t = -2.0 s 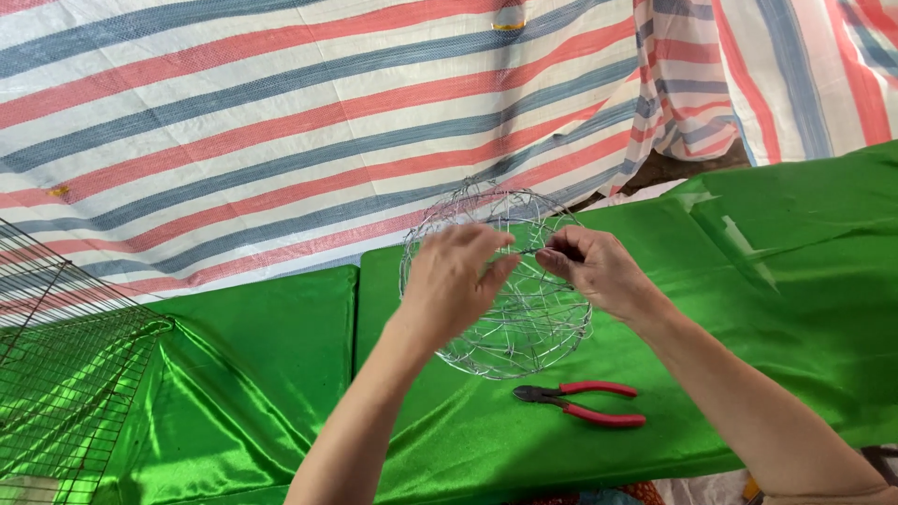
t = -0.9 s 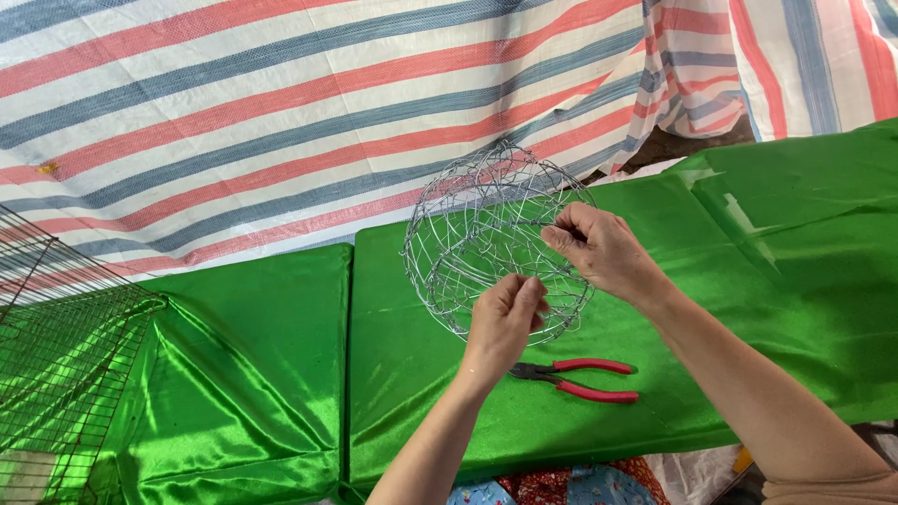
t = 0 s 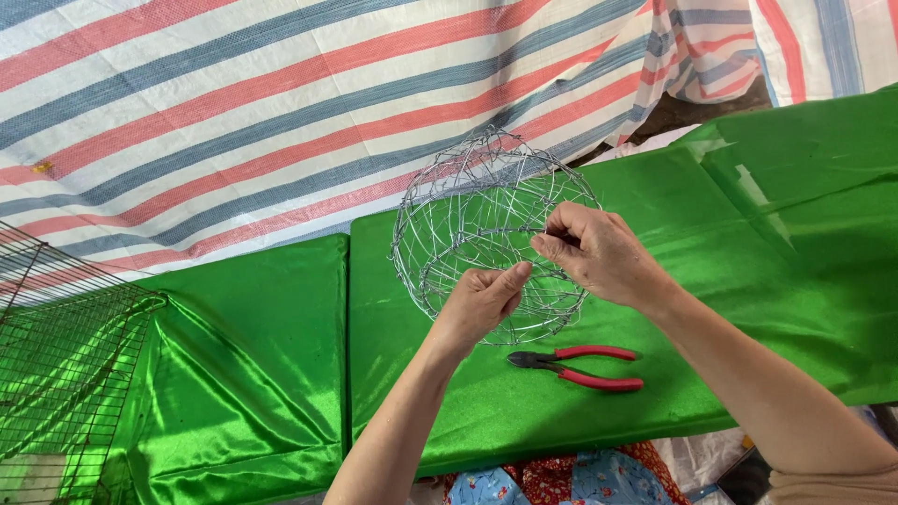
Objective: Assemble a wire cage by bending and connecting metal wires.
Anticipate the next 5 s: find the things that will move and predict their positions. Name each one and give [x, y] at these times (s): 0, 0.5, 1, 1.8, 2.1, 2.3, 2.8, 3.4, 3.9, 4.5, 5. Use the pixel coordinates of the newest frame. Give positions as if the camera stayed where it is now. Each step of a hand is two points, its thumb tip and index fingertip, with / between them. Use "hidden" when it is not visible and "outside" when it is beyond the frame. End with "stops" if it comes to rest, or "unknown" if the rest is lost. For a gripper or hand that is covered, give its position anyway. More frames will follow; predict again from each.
left hand: [527, 260]/[512, 313] [528, 276]/[523, 319] [493, 281]/[507, 271] [488, 285]/[496, 283] [477, 301]/[491, 281] [478, 299]/[490, 281] [486, 288]/[472, 308] [487, 290]/[476, 310] [490, 299]/[477, 324] [492, 306]/[477, 336] [491, 311]/[494, 339]
right hand: [537, 241]/[552, 252] [551, 225]/[563, 205] [530, 243]/[529, 229] [502, 253]/[503, 255] [501, 259]/[504, 260] [510, 256]/[511, 256] [508, 251]/[511, 254] [503, 288]/[485, 273] [513, 421]/[502, 400] [513, 479]/[499, 470] [524, 299]/[513, 288]

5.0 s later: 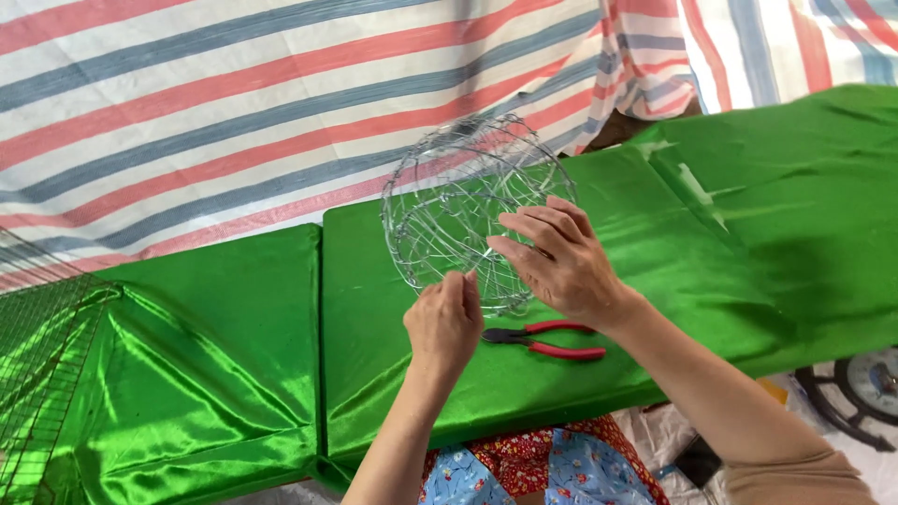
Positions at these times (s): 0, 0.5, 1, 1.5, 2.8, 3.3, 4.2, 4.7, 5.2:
round silver wire cage: [478, 213] [466, 208] [460, 200] [448, 186] [469, 203] stops
left hand: [468, 273]/[470, 302] [441, 274]/[463, 276] [470, 253]/[476, 241] [479, 229]/[465, 226] [507, 277]/[487, 255] [506, 285]/[488, 261] [500, 282]/[480, 253] stops
right hand: [500, 252]/[490, 241] [485, 235]/[488, 233] [490, 208]/[473, 208] [499, 213]/[504, 211] [522, 265]/[526, 278] [525, 263]/[519, 278] [528, 266]/[524, 285] [520, 268]/[543, 287] [523, 270]/[555, 289]

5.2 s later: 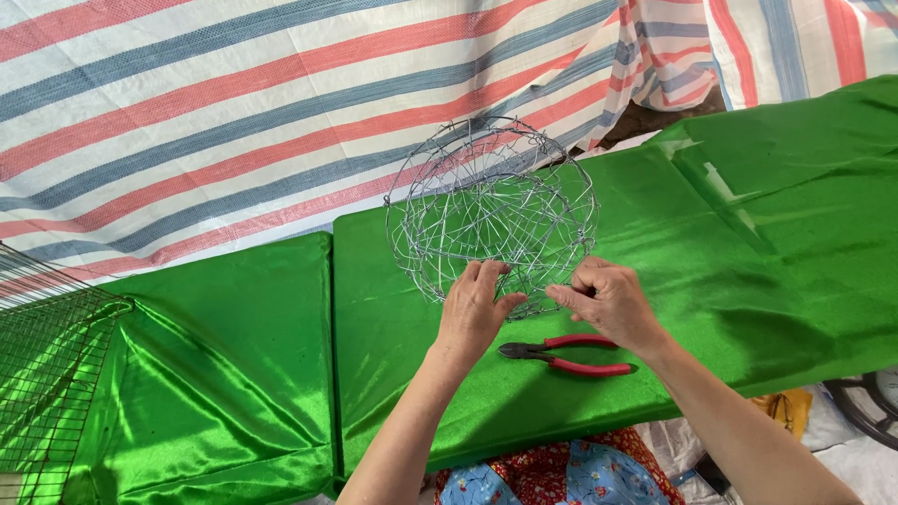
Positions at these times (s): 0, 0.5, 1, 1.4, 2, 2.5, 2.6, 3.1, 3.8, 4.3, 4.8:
round silver wire cage: [491, 217] [492, 218] [495, 220] [467, 207] [434, 220] [400, 237] [400, 238] [386, 245] [409, 211] [438, 214] [433, 218]
left hand: [525, 298]/[506, 271] [521, 299]/[504, 272] [522, 306]/[515, 278] [497, 278]/[481, 262] [473, 277]/[451, 268] [456, 297]/[439, 288] [461, 311]/[450, 297] [425, 245]/[403, 212] [418, 199]/[389, 198] [438, 193]/[413, 205] [433, 206]/[409, 211]
right hand: [550, 293]/[585, 313] [559, 296]/[591, 312] [550, 295]/[554, 298] [529, 258]/[526, 252] [497, 251]/[487, 226] [460, 255]/[470, 248] [461, 247]/[468, 246] [437, 258]/[445, 250] [432, 198]/[437, 189] [479, 239]/[465, 233] [490, 237]/[478, 225]

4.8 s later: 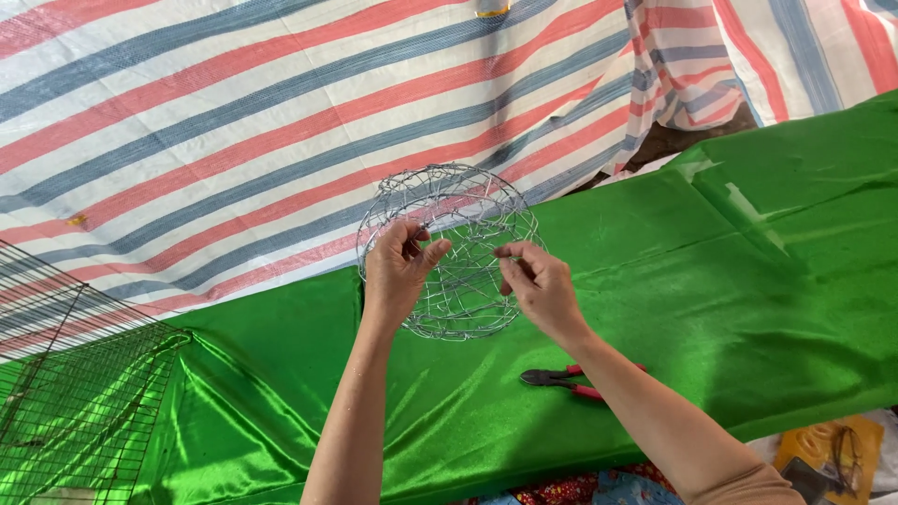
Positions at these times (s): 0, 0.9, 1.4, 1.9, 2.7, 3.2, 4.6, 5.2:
left hand: [450, 241]/[429, 246] [458, 246]/[426, 256] [465, 245]/[429, 259] [474, 246]/[434, 259] [457, 241]/[421, 256] [462, 243]/[422, 253] [462, 248]/[423, 257] [469, 250]/[434, 261]
right hand: [505, 266]/[493, 256] [483, 279]/[465, 248] [480, 281]/[468, 265] [493, 281]/[480, 274] [503, 271]/[489, 271] [499, 289]/[488, 276] [484, 271]/[468, 270] [476, 275]/[476, 267]

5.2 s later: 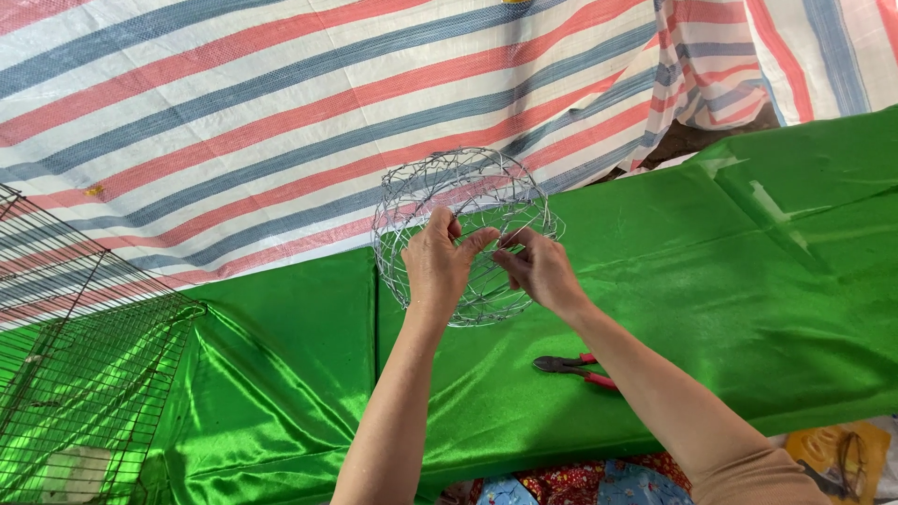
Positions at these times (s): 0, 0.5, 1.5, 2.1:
right hand: [498, 257]/[498, 250] [508, 255]/[504, 255] [516, 258]/[517, 261] [506, 275]/[515, 277]

